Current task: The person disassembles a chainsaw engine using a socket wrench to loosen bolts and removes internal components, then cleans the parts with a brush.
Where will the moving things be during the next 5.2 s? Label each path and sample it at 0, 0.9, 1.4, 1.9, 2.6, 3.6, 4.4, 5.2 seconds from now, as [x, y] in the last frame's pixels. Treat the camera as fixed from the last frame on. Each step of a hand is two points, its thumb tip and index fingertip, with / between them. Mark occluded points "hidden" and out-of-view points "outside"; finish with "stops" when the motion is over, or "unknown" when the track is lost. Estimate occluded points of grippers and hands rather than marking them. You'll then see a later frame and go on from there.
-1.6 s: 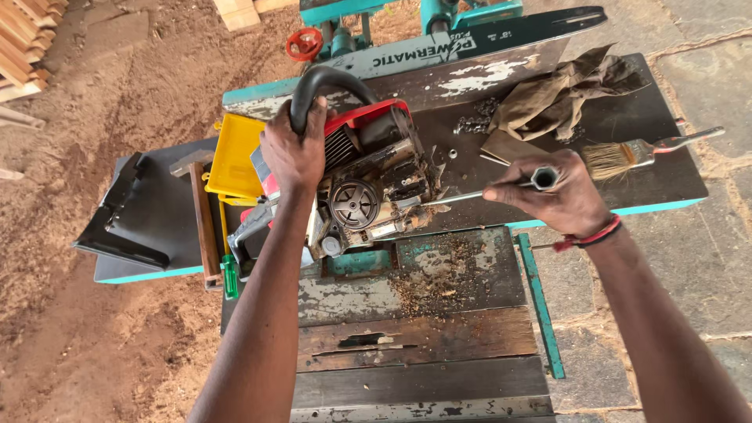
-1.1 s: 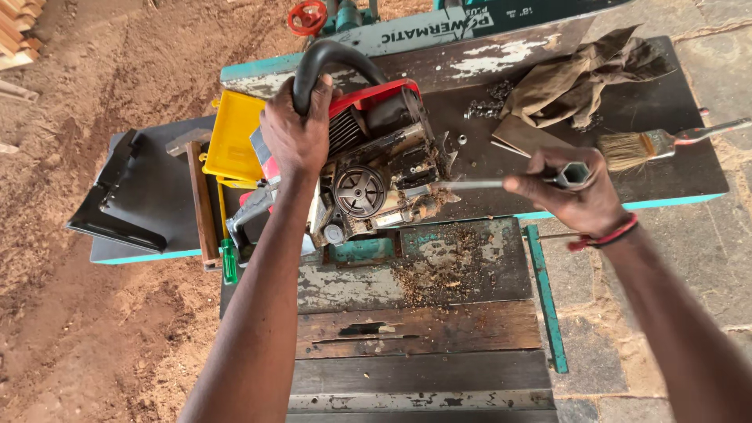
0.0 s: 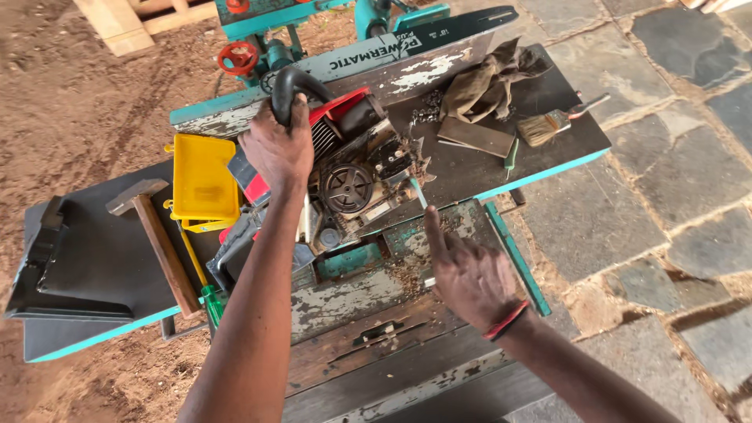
steel T-shaped socket wrench: [432, 226] [431, 227] [437, 220] [435, 202] [484, 185] [439, 183] [472, 224] [476, 207]
left hand: [302, 97]/[290, 112] [297, 103]/[287, 108] [291, 105]/[285, 109] [288, 109]/[279, 115] [290, 107]/[279, 120] [291, 110]/[278, 123] [286, 103]/[277, 123] [287, 107]/[275, 129]
right hand: [452, 242]/[435, 209] [440, 239]/[435, 203] [456, 254]/[440, 201] [440, 216]/[437, 181] [480, 190]/[468, 177] [450, 195]/[438, 174] [471, 223]/[466, 210] [479, 213]/[474, 202]

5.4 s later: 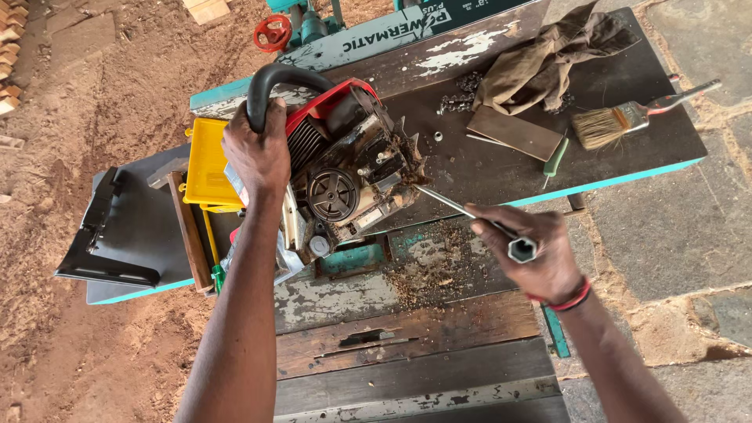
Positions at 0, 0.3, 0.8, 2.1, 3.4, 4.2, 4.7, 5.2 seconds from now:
red chainsaw engine body with black handle: [321, 167] [323, 170] [328, 173] [313, 178] stops
steel T-shaped socket wrench: [478, 217] [467, 233] [435, 251] [453, 248] [482, 209] [461, 222] [472, 226] [495, 225]
right hand: [480, 227]/[476, 214] [468, 241]/[466, 228] [435, 264]/[440, 235] [456, 254]/[453, 234] [490, 214]/[484, 196] [472, 224]/[465, 214] [482, 231]/[474, 220] [507, 220]/[501, 213]

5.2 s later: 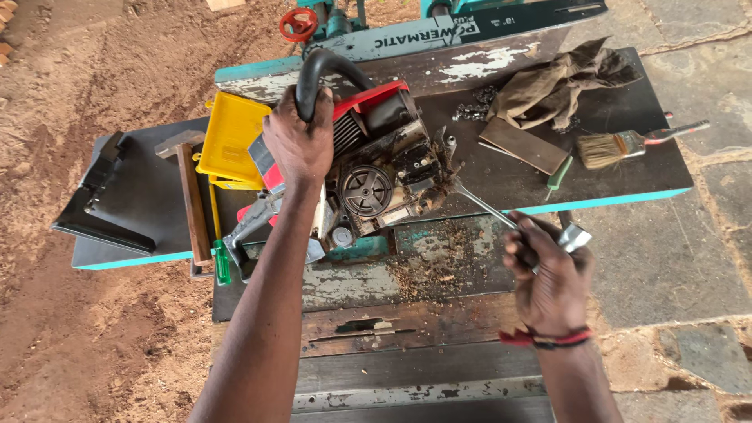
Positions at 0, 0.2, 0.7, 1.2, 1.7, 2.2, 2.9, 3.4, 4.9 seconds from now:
steel T-shaped socket wrench: [517, 228] [519, 232] [519, 232] [516, 232] [519, 220] [464, 227] [459, 212] [461, 217] [458, 236]
right hand: [530, 225]/[524, 218] [534, 227]/[525, 219] [530, 227]/[523, 218] [529, 225]/[523, 216] [529, 221]/[523, 209] [483, 248]/[467, 219] [482, 228]/[459, 191] [483, 243]/[466, 210] [475, 266]/[464, 219]

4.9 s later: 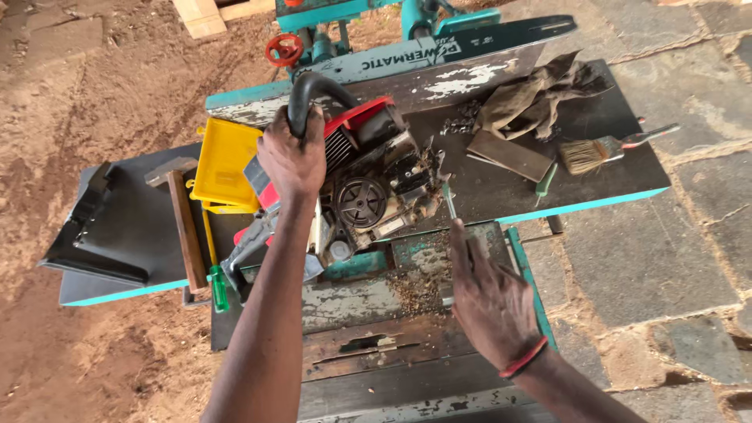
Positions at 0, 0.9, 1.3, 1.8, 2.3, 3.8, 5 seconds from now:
steel T-shaped socket wrench: [457, 237] [440, 228] [434, 232] [444, 232] [450, 253] [430, 239] [351, 282]
right hand: [475, 266]/[462, 220] [428, 266]/[451, 213] [423, 266]/[452, 205] [434, 271]/[462, 210] [447, 300]/[460, 239] [432, 247]/[424, 236] [352, 287]/[347, 274]

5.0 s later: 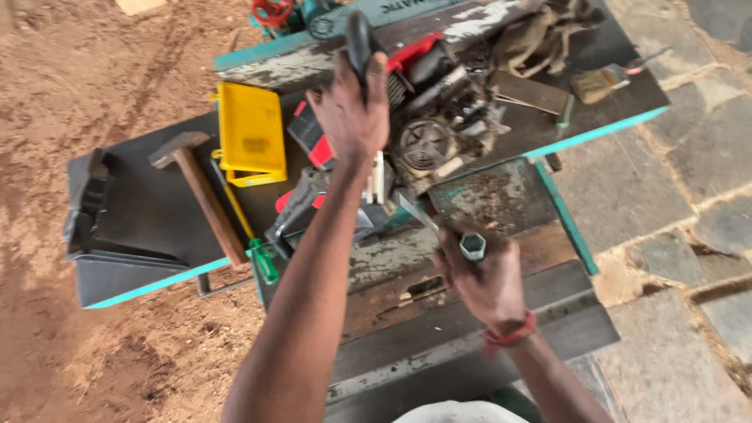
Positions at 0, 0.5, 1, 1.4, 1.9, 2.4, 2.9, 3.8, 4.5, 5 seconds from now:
red chainsaw engine body with black handle: [399, 126] [403, 135] [413, 132] [420, 139] [417, 143] [416, 142] [414, 147] [413, 146] [416, 139] [410, 135]
steel T-shaped socket wrench: [438, 229] [504, 213] [473, 209] [473, 209] [473, 209] [473, 209] [473, 209] [473, 209] [473, 209] hidden
paintbrush with red and grey handle: [616, 76] [616, 76] [613, 94] [617, 78] [605, 39] [609, 115] [627, 132] [573, 147] [581, 152] [524, 201]
left hand: [382, 63]/[363, 69] [380, 66]/[363, 71] [384, 71]/[369, 70] [396, 78]/[381, 71] [397, 91]/[383, 80] [399, 84]/[383, 72] [395, 89]/[381, 87] [397, 86]/[379, 84] [399, 79]/[370, 80] [394, 70]/[368, 78]
right hand: [440, 234]/[430, 223] [496, 229]/[501, 210] [604, 90]/[630, 82] [593, 86]/[597, 78] [609, 44]/[597, 38] [541, 137]/[546, 128] [564, 143]/[564, 147] [501, 172]/[497, 179] [536, 162]/[532, 161] [478, 190]/[474, 197]

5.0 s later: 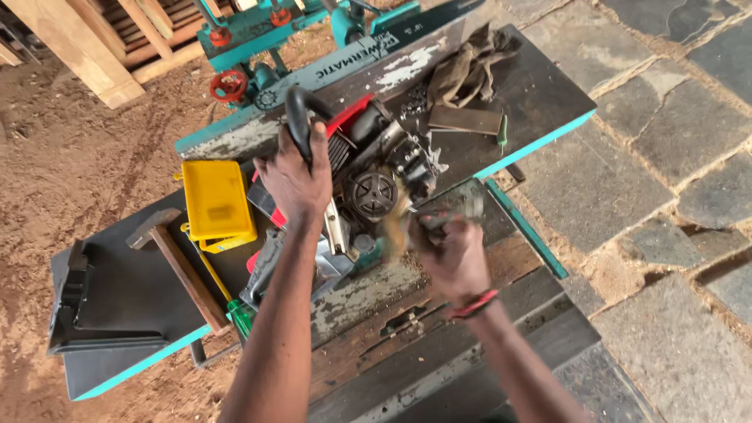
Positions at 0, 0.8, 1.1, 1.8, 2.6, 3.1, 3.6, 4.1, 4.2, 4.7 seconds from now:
paintbrush with red and grey handle: [425, 221] [439, 201] [420, 160] [381, 170] [399, 150] [386, 182] [385, 169] [388, 158] [377, 158] [389, 163]
left hand: [319, 126]/[302, 135] [324, 134]/[307, 141] [323, 134]/[306, 137] [312, 134]/[307, 130] [306, 142]/[317, 140] [307, 144]/[308, 128] [310, 135]/[313, 130] [308, 137]/[318, 145] stops
right hand: [423, 212]/[422, 219] [445, 205]/[440, 204] [422, 143]/[422, 148] [370, 175]/[379, 183] [370, 156]/[363, 149] [373, 175]/[370, 173] [384, 171]/[384, 160] [370, 166]/[388, 180] [358, 181]/[369, 182] [376, 179]/[374, 180]

